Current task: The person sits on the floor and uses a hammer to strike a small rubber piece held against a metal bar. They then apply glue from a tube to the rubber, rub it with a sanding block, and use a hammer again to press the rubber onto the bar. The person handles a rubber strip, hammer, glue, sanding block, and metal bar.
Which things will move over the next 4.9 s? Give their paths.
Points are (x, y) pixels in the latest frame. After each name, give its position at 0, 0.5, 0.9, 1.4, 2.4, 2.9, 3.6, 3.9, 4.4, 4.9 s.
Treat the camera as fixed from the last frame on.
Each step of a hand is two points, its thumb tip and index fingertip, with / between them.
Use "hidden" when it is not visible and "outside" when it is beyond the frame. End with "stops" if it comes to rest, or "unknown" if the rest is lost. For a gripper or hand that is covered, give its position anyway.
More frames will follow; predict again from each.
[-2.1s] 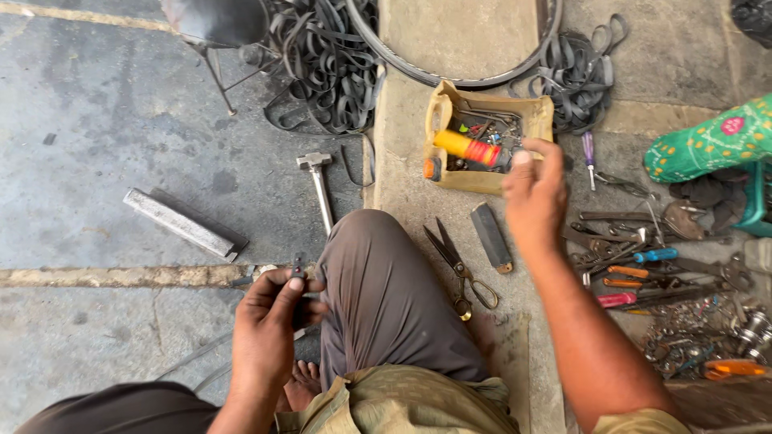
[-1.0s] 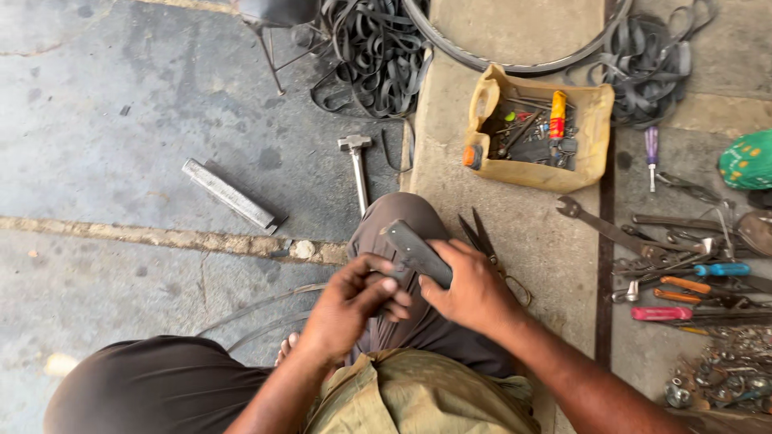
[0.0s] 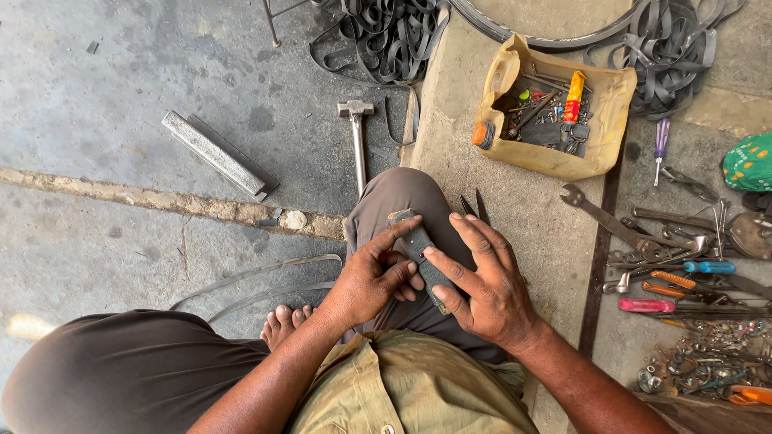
dark grey sanding block: (425, 259) (424, 258) (422, 259) (422, 259) (424, 260) (424, 261) (429, 267) (426, 263) (426, 263) (443, 233)
black rubber strip: (417, 254) (418, 257) (415, 255) (413, 255) (416, 260) (415, 258) (425, 263) (420, 260) (425, 262) (357, 221)
left hand: (412, 265)/(417, 220) (414, 266)/(418, 219) (414, 267)/(419, 220) (413, 271)/(417, 222) (416, 275)/(418, 225) (416, 275)/(419, 226) (417, 275)/(421, 227) (417, 275)/(419, 226) (416, 273)/(418, 224) (362, 227)/(360, 212)
right hand: (432, 287)/(428, 251) (428, 307)/(424, 257) (428, 309)/(426, 254) (430, 310)/(424, 255) (432, 317)/(422, 265) (435, 312)/(424, 261) (444, 305)/(442, 255) (433, 314)/(429, 261) (432, 295)/(438, 270) (451, 265)/(476, 206)

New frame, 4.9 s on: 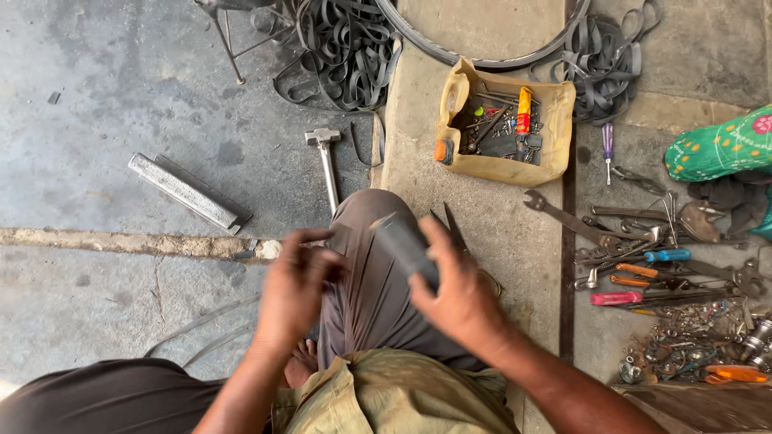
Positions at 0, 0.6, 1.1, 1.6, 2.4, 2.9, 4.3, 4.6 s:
dark grey sanding block: (407, 250) (485, 236) stops
black rubber strip: (321, 246) (169, 220) (178, 258) (177, 258) (127, 271) (165, 263) (141, 278) (222, 269)
left hand: (326, 252)/(324, 237) (179, 237)/(169, 233) (184, 271)/(175, 261) (182, 271)/(178, 267) (151, 284)/(136, 283) (174, 281)/(163, 277) (153, 292)/(150, 289) (213, 288)/(212, 279)
right hand: (419, 280)/(436, 220) (417, 224)/(423, 193) (254, 363)/(216, 315) (240, 347)/(220, 325) (218, 410)/(183, 326) (242, 384)/(199, 320) (228, 402)/(242, 388) (250, 270)/(236, 264)

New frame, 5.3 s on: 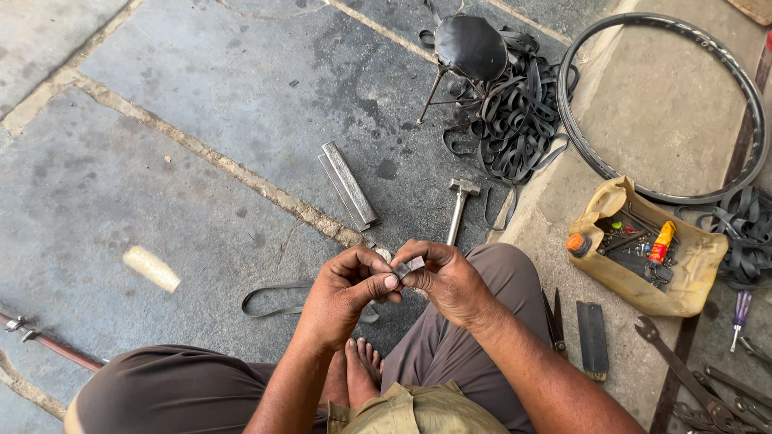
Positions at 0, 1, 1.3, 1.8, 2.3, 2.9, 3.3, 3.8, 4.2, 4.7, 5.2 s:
black rubber strip: (404, 269) (393, 266) (391, 267) (389, 267) (388, 268) (386, 267) (384, 275) (379, 276) (371, 253) (358, 220) (351, 213)
brass-handled scissors: (557, 339) (557, 339) (557, 339) (557, 339) (557, 339) (557, 339) (557, 339) (557, 339) (564, 344) (632, 322) (425, 149)
left hand: (391, 277)/(386, 273) (381, 274)/(387, 263) (377, 274)/(385, 261) (379, 276)/(388, 267) (379, 276)/(386, 266) (380, 277)/(388, 267) (389, 285)/(386, 282) (372, 276)/(370, 283) (377, 226)/(374, 239) (352, 212)/(354, 208) (345, 206)/(344, 207)
right hand: (405, 278)/(399, 267) (406, 269)/(403, 259) (402, 266)/(404, 260) (396, 267)/(398, 263) (395, 266)/(397, 263) (393, 267)/(398, 265) (390, 278)/(398, 261) (567, 285)/(579, 272) (566, 349)/(568, 341) (643, 333)/(645, 325) (433, 200)/(437, 179)

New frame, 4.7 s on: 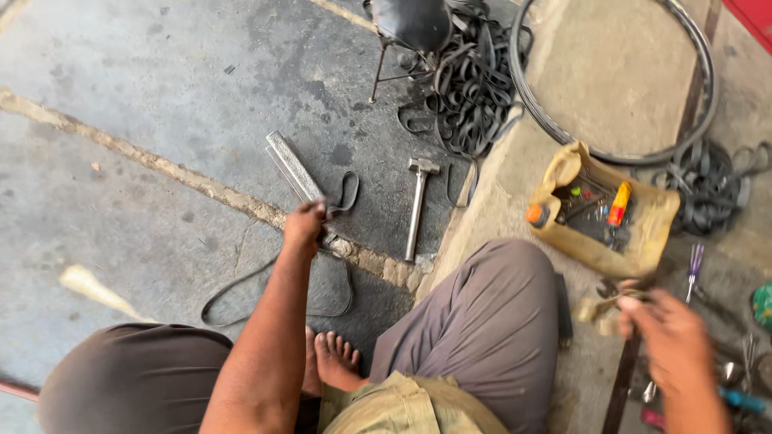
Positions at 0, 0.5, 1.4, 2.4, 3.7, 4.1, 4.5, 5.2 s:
black rubber strip: (330, 211) (322, 204) (314, 187) (320, 205) (317, 193) stops
brass-handled scissors: (618, 303) (373, 120) (329, 158) (567, 260) (535, 238) stops
steel hammer: (417, 204) (417, 204) (417, 204) (417, 204) (321, 177) stops
left hand: (322, 203)/(324, 198) (315, 197)/(313, 198) stops
right hand: (622, 301)/(624, 292) (407, 189)/(409, 164) (356, 192)/(362, 204) (577, 257)/(592, 250) (326, 189)/(336, 186) (328, 193)/(336, 183) (326, 189)/(331, 176) (337, 194)/(343, 183)

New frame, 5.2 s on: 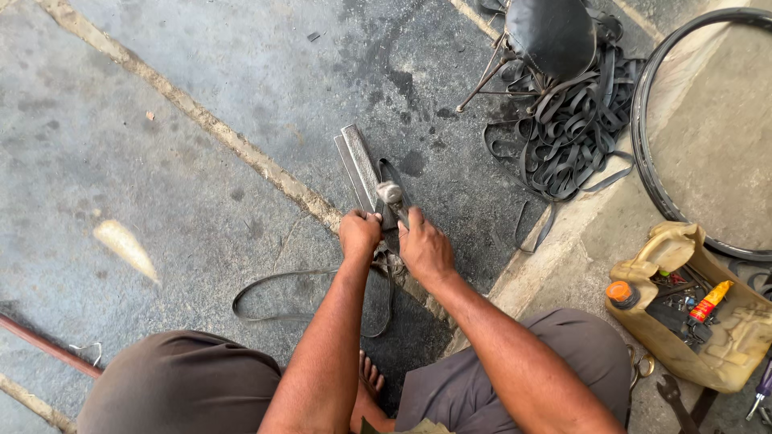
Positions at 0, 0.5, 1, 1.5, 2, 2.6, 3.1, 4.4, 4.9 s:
black rubber strip: (386, 218) (388, 218) (389, 221) (388, 219) (388, 218) (388, 216) (390, 226) (441, 231) (517, 309)
steel hammer: (397, 207) (401, 203) (395, 211) (394, 209) (396, 210) (398, 201) (398, 211) (511, 297) (511, 297)
left hand: (378, 216)/(374, 223) (378, 215)/(371, 220) (379, 217)/(373, 224) (379, 215)/(374, 224) (377, 214)/(375, 220) (379, 215)/(374, 220) (377, 214)/(372, 218) (443, 225)/(442, 220) (436, 352)/(438, 348)
right hand: (406, 228)/(415, 217) (403, 222)/(414, 210) (403, 222)/(412, 207) (405, 224)/(411, 207) (410, 228)/(415, 222) (405, 220)/(413, 206) (403, 225)/(412, 206) (459, 205)/(440, 220) (667, 257)/(631, 250)

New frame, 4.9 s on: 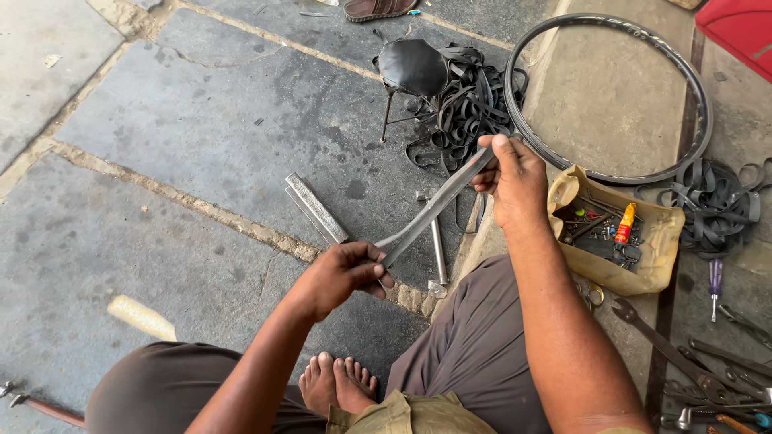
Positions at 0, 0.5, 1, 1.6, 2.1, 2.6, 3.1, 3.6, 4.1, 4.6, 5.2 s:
black rubber strip: (428, 211) (431, 241) (415, 254) (427, 252) (466, 171) (526, 171) (501, 184) (388, 290) (739, 185) outside hidden
left hand: (383, 263)/(388, 265) (421, 286)/(430, 264) (410, 262)/(417, 243) (423, 269)/(423, 245) (383, 253)/(389, 259) (349, 265)/(345, 270) (353, 272)/(348, 269) (397, 275)/(396, 269) (401, 218)/(402, 224) (429, 234)/(428, 236) (432, 255)/(427, 252)
right hand: (502, 137)/(485, 145) (441, 176)/(429, 190) (432, 224)/(427, 214) (431, 231)/(430, 225) unknown

